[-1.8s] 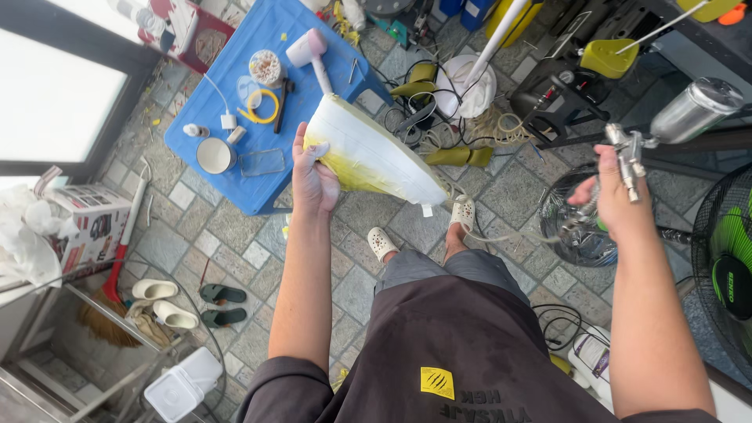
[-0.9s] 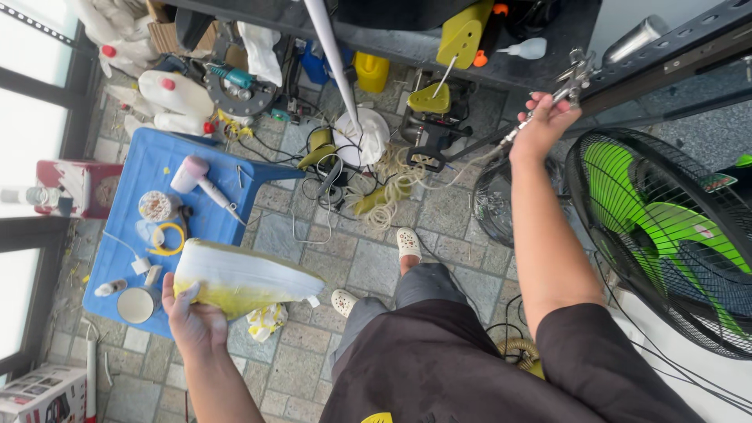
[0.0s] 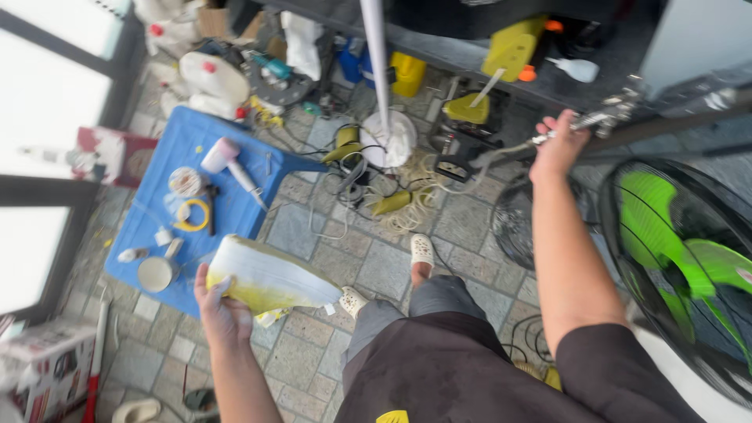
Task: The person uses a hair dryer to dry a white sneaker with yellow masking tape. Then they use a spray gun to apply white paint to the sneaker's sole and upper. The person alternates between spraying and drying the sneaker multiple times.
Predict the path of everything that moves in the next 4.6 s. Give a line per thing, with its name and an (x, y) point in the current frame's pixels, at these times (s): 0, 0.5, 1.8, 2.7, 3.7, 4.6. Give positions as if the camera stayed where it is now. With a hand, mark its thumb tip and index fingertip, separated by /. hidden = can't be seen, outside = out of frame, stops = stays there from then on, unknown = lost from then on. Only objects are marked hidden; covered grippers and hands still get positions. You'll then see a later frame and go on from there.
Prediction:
white sneaker with yellow masking tape: (266, 277) (242, 347) (286, 375) outside outside outside
pink and white hair dryer: (222, 156) (222, 156) (261, 184) (242, 407) (268, 385) (260, 360)
left hand: (227, 281)/(206, 265) (204, 354)/(198, 340) (280, 385)/(286, 387) outside outside outside
right hand: (570, 111)/(575, 116) (492, 131)/(519, 128) (296, 187)/(281, 174) (273, 394)/(254, 388) (296, 367)/(289, 367) (282, 352)/(250, 365)

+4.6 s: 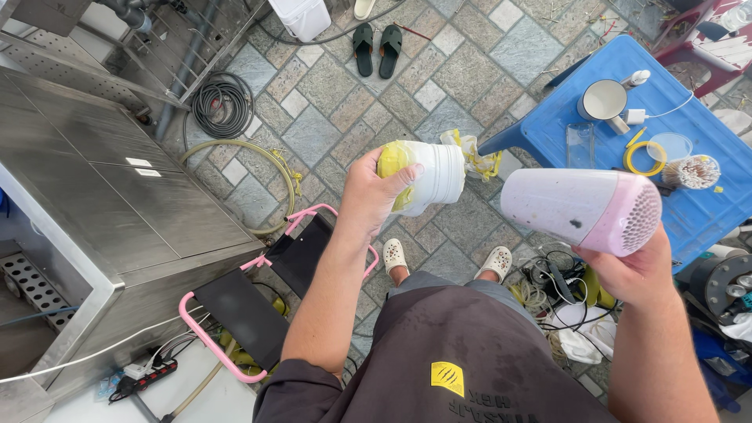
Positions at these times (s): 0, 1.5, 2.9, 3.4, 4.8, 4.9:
white sneaker with yellow masking tape: (421, 175) (425, 173) (427, 168) (432, 160) (406, 149) (408, 136)
pink and white hair dryer: (582, 211) (503, 204) (512, 184) (539, 169) (576, 152) (545, 173)
left hand: (420, 169)/(413, 151) (429, 174)/(418, 161) (407, 185)/(414, 180) (389, 196)/(392, 186) (382, 170)/(386, 143) (402, 161)/(394, 129)
right hand: (585, 244)/(592, 207) (520, 241)/(524, 208) (527, 216)/(523, 210) (534, 201)/(550, 180) (547, 169)/(552, 151) (527, 188)/(533, 166)

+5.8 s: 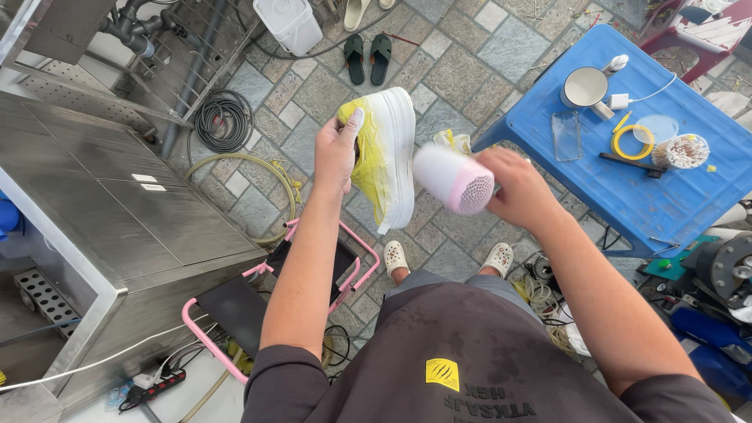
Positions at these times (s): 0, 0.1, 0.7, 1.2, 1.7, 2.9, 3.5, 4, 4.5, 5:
white sneaker with yellow masking tape: (382, 157) (386, 162) (389, 168) (395, 164) (396, 165) (449, 155) (444, 147) (471, 174) (525, 172) (633, 188)
pink and white hair dryer: (455, 180) (457, 163) (452, 244) (458, 258) (461, 221) (562, 144) (610, 163) (721, 188) (706, 176) outside
left hand: (356, 114)/(364, 110) (358, 115)/(368, 116) (353, 116)/(366, 130) (348, 112)/(363, 123) (367, 119)/(378, 128) (413, 179)/(422, 168) (429, 148)/(426, 151) (470, 180)/(464, 171) (521, 183)/(513, 173) (623, 213)/(621, 188)
right hand: (474, 194)/(469, 168) (475, 190)/(474, 163) (488, 245)/(479, 218) (495, 257)/(483, 236) (492, 236)/(488, 211) (553, 175)/(574, 155) (583, 220)/(596, 217) (628, 253)/(636, 255) (618, 221)/(651, 231) (610, 364)/(617, 362)

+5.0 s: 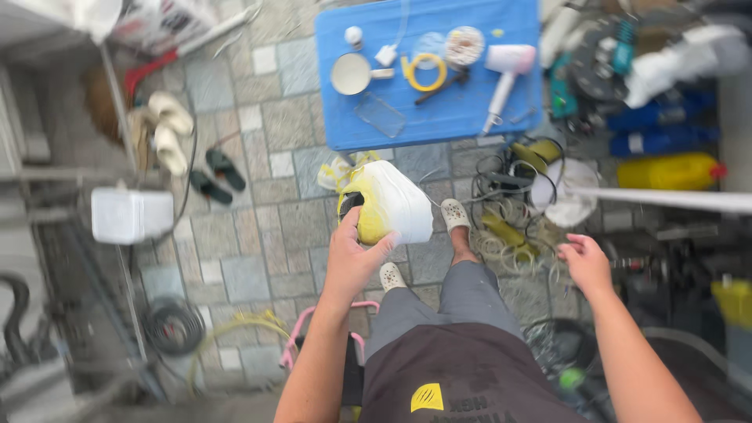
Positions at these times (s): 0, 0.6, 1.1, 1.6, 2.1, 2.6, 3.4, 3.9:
white sneaker with yellow masking tape: (388, 204) (440, 276) (454, 293) (452, 295) (414, 286) (405, 285) (413, 286) (414, 287)
left hand: (398, 235)/(384, 208) (433, 291)/(428, 258) (438, 308)/(443, 277) (439, 304)/(443, 279) (402, 292)/(405, 273) (393, 289)/(397, 270) (410, 302)/(411, 278) (412, 306)/(413, 280)
right hand: (561, 244)/(567, 235) (733, 327)/outside outside outside/(672, 401) (489, 420)/(481, 416) outside/(467, 421) (475, 412)/(473, 406) (476, 403)/(479, 418)

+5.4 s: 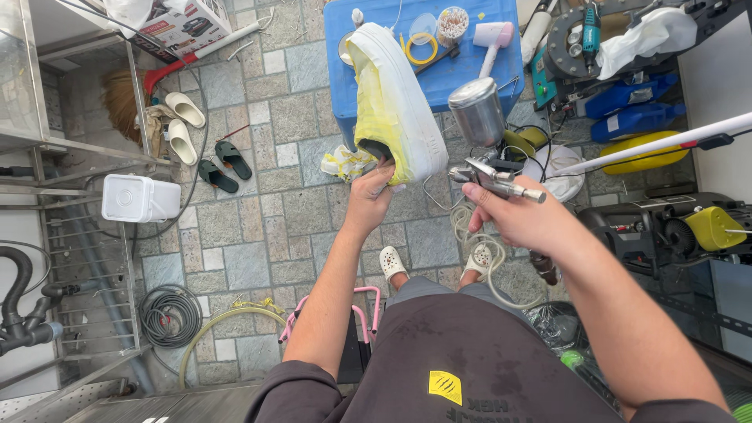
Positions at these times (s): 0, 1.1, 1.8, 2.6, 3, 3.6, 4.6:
white sneaker with yellow masking tape: (396, 106) (393, 138) (402, 147) (393, 152) (391, 146) (392, 154) (357, 148)
metal spray gun with paint cup: (488, 172) (467, 185) (461, 189) (463, 180) (450, 212) (526, 204) (529, 211)
left hand: (400, 186)/(403, 166) (389, 170)/(389, 151) (388, 157)/(390, 143) (358, 133)/(369, 135) (350, 131)/(362, 130) (350, 132)/(369, 131) (364, 157)/(323, 126)
right hand: (467, 192)/(472, 215) (449, 202)/(458, 225) (450, 208)/(448, 221) (441, 187)/(444, 195) (435, 218)/(442, 232) (503, 213)/(497, 218) (509, 217)/(502, 223)

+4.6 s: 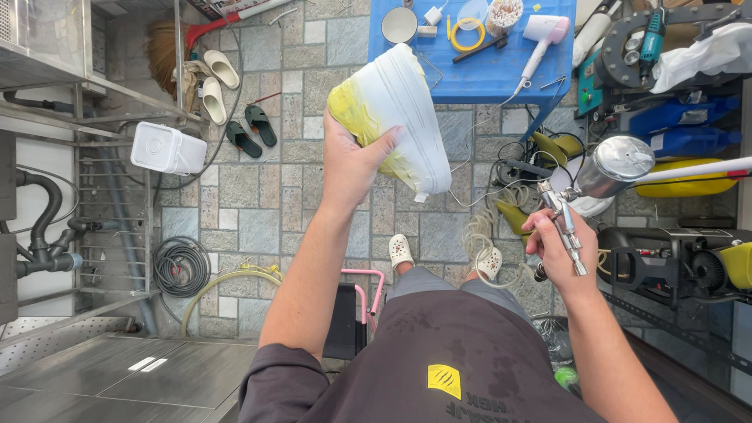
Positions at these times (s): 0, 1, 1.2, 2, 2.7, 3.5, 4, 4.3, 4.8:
white sneaker with yellow masking tape: (394, 120) (415, 122) (417, 119) (418, 111) (418, 111) (416, 110) (419, 106) (419, 113) (423, 120)
metal spray gun with paint cup: (564, 211) (487, 185) (485, 175) (486, 176) (486, 170) (485, 172) (494, 210) (501, 208) (504, 188)
left hand: (399, 130)/(361, 92) (423, 125)/(387, 106) (426, 124)/(388, 103) (430, 120)/(393, 102) (426, 124)/(392, 105) (429, 125)/(394, 104) (421, 111)/(391, 85) (414, 110)/(399, 83) (420, 119)/(411, 93)
right hand: (541, 215)/(533, 221) (465, 193)/(469, 203) (461, 183)/(467, 197) (463, 183)/(463, 193) (461, 179)/(458, 182) (460, 181)/(460, 199) (476, 222)/(476, 239) (484, 224)/(482, 240) (477, 200)/(472, 208)

